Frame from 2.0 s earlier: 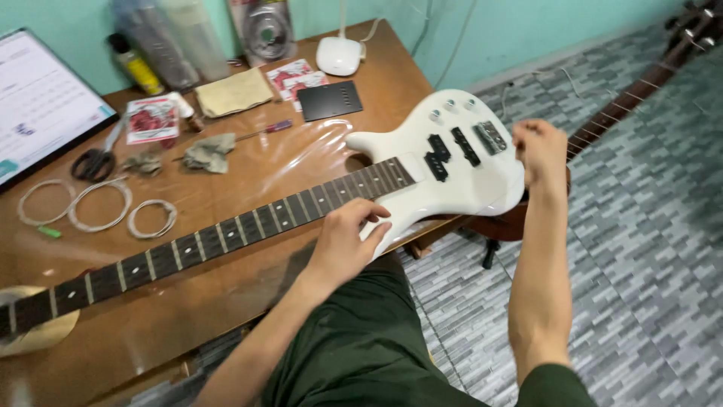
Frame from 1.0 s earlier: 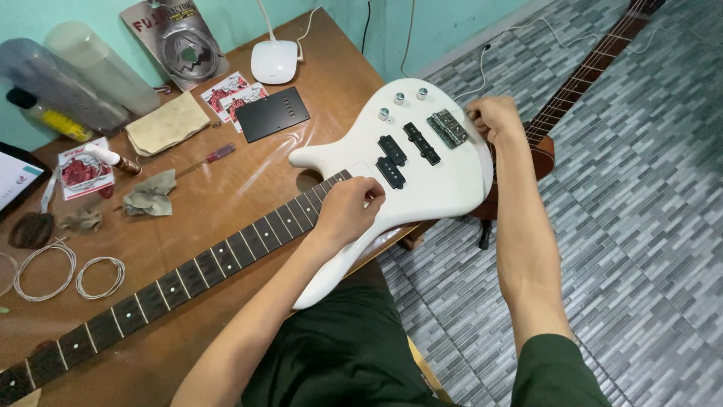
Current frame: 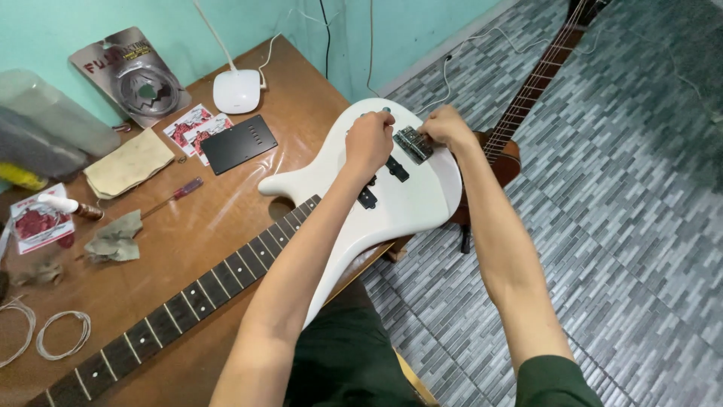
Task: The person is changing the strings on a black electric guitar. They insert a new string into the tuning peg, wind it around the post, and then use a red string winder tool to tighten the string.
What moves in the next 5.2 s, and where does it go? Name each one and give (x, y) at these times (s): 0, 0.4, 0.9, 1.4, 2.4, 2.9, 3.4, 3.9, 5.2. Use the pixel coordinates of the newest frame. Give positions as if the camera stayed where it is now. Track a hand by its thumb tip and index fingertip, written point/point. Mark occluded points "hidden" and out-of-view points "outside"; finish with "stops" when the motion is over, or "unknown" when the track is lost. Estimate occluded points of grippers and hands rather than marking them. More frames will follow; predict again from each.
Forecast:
thin metal guitar string: (407, 123) (413, 120) (415, 112) (411, 115) (405, 124) (410, 117) (408, 114) (413, 113) (369, 139)
left hand: (387, 128)/(391, 122) (396, 121)/(394, 123) (402, 121)/(399, 120) (396, 111)/(395, 115) (383, 129)/(386, 130) (398, 129)/(399, 127) (397, 125)/(403, 122) (394, 129)/(398, 125) (326, 142)/(324, 135)
right hand: (417, 132)/(419, 133) (426, 123)/(423, 131) (414, 125)/(414, 129) (417, 124)/(416, 133) (409, 135)/(415, 136) (416, 126)/(414, 121) (412, 121)/(409, 119) (427, 117)/(433, 120) (412, 124)/(415, 122)

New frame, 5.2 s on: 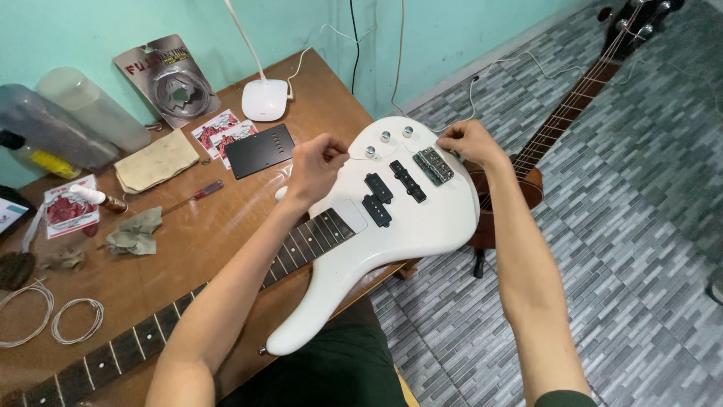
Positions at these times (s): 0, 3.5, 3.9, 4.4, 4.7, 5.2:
thin metal guitar string: (390, 156) (188, 224) (179, 221) (186, 229) (112, 262) outside
right hand: (434, 145)/(437, 142) (429, 149)/(422, 146) (436, 163)/(420, 150) (327, 178)/(329, 180) (209, 227)/(211, 229) (84, 293)/(88, 296)

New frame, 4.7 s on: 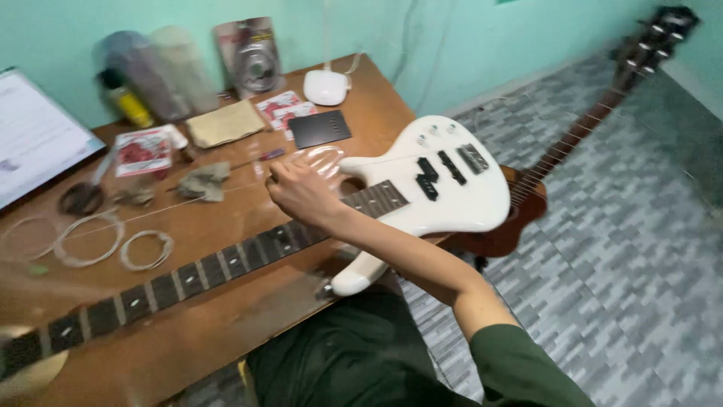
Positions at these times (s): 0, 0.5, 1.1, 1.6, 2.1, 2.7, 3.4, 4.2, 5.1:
thin metal guitar string: (192, 200) (17, 276) outside outside outside outside outside outside (55, 387)
right hand: (278, 184)/(279, 186) (161, 225)/(164, 229) outside outside outside outside outside outside outside

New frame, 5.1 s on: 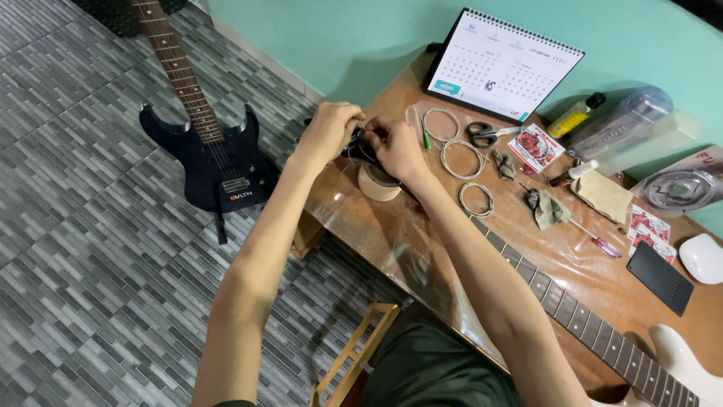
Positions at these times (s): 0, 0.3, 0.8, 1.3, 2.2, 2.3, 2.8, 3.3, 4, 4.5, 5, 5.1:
thin metal guitar string: (378, 209) (371, 214) (357, 200) (351, 168) (357, 163) (360, 162) (391, 145) (379, 160) (397, 173) (405, 168) (361, 125) (360, 126)
left hand: (354, 118)/(363, 123) (359, 127)/(367, 130) (363, 125)/(364, 121) (360, 125)/(360, 119) (363, 137)/(360, 128) (362, 134)/(361, 130) (356, 135)/(361, 130) (355, 136)/(359, 131) (356, 137)/(361, 129) (362, 134)/(364, 126) stops
right hand: (367, 134)/(364, 130) (373, 141)/(369, 136) (361, 142)/(356, 140) (350, 164)/(355, 159) (364, 161)/(362, 156) (364, 163)/(361, 157) (397, 123)/(398, 122) (376, 150)/(375, 148) (379, 130)/(379, 131) (381, 121)/(385, 121) (364, 116)/(367, 120) (362, 117)/(365, 120)

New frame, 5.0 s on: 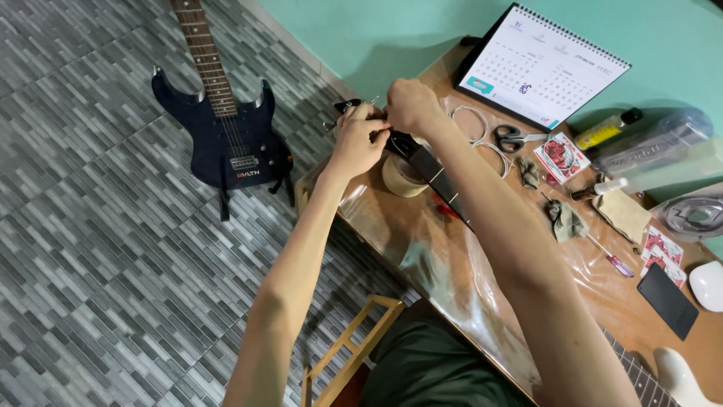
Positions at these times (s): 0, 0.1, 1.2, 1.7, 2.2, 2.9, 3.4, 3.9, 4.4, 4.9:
thin metal guitar string: (390, 119) (388, 119) (432, 145) (446, 190) (440, 199) (448, 234) (444, 238) (439, 219) (439, 242) (429, 237)
left hand: (388, 134)/(389, 128) (389, 134)/(389, 129) (392, 108)/(383, 109) (389, 117)/(389, 111) (382, 128)/(387, 132) (402, 126)/(381, 124) (392, 121)/(391, 129) (392, 122)/(394, 124) (388, 127)/(387, 120) (385, 122)/(382, 119)
right hand: (393, 109)/(395, 113) (391, 110)/(394, 114) (403, 103)/(409, 109) (404, 111)/(400, 107) (417, 144)/(402, 143) (416, 138)/(414, 143) (418, 130)/(419, 129) (412, 124)/(417, 121) (410, 122)/(410, 122) (407, 124)/(405, 123)

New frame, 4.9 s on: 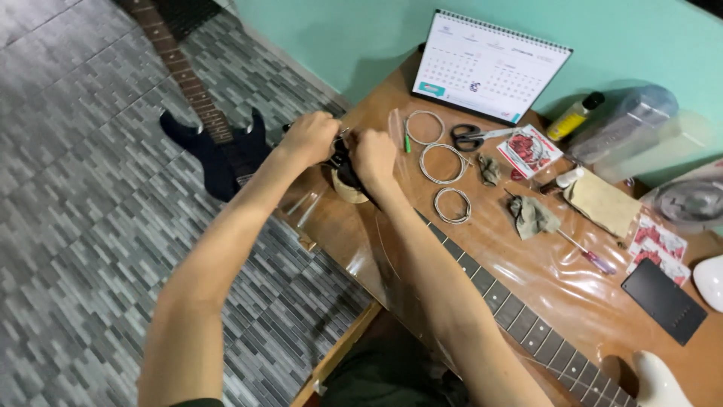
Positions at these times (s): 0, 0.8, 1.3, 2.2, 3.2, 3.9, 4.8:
thin metal guitar string: (382, 243) (396, 207) (390, 193) (364, 157) (373, 182) (355, 143) (366, 168)
left hand: (330, 140)/(325, 139) (334, 148)/(329, 144) (331, 144)/(333, 137) (338, 145)/(324, 124) (335, 144)/(339, 141) (333, 149)/(337, 144) (326, 142)/(331, 140)
right hand: (350, 140)/(350, 139) (341, 133)/(344, 132) (338, 130)/(342, 130) (325, 136)/(335, 141) (351, 151)/(351, 147) (344, 133)/(350, 140) (339, 145)/(345, 146)

